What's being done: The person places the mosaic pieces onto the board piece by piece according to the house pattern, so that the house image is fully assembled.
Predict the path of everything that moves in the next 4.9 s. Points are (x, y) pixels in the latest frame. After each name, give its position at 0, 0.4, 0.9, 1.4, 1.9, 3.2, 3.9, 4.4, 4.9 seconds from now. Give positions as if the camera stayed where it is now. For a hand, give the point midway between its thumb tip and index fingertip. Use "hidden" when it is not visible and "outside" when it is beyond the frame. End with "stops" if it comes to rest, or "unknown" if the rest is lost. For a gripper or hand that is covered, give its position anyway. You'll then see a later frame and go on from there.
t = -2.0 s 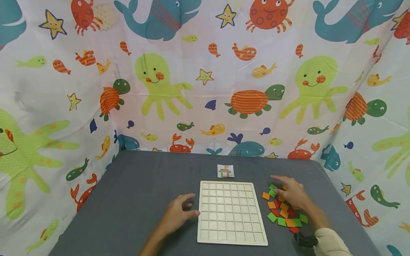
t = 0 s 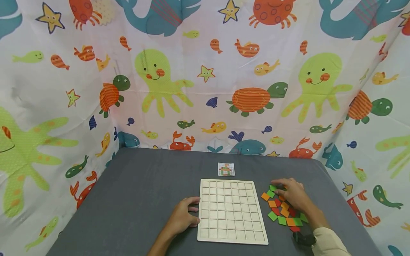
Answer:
green square tile: (273, 188) (273, 188) (263, 188) (250, 191) (237, 198) (217, 214) (215, 214) stops
right hand: (272, 186) (273, 185) (264, 186) (252, 190) (239, 196) (217, 211) stops

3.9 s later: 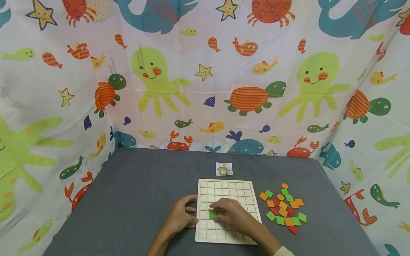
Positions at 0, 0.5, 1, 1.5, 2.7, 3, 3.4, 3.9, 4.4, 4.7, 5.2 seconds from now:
right hand: (212, 212) (212, 213) (212, 212) (219, 205) (246, 190) (255, 187) (264, 186) (268, 188) stops

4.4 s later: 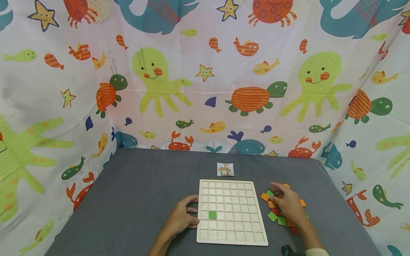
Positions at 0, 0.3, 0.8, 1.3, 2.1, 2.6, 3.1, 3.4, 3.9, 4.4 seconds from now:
green square tile: (270, 193) (270, 193) (270, 193) (270, 193) (261, 192) (250, 195) (238, 200) (233, 204) (225, 211) (219, 216)
right hand: (270, 189) (270, 189) (271, 189) (272, 188) (263, 187) (252, 189) (241, 195) (234, 199) (226, 204) (220, 210)

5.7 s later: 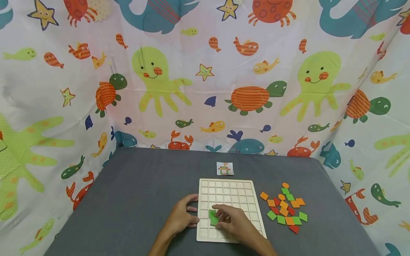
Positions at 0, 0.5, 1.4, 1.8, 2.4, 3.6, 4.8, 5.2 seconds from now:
right hand: (214, 215) (213, 217) (230, 203) (242, 198) (257, 195) (269, 206) (269, 207) (266, 204)

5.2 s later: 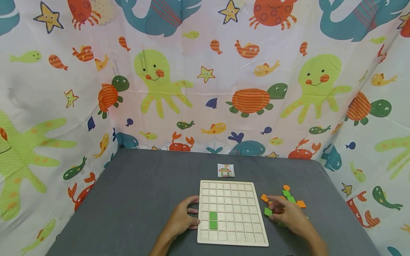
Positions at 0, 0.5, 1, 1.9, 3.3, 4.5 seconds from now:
green square tile: (268, 212) (255, 211) (243, 214) (224, 225) (215, 232) (214, 235)
right hand: (267, 206) (255, 205) (243, 207) (223, 219) (213, 228) (213, 232)

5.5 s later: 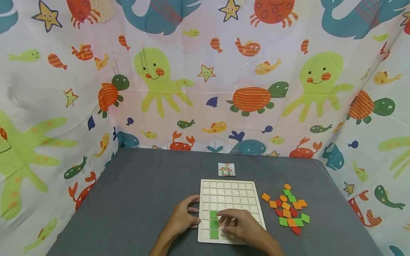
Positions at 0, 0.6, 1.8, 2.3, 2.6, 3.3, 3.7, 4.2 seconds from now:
right hand: (220, 222) (234, 209) (263, 193) (266, 194) (265, 195) (265, 196) (266, 195) (262, 195)

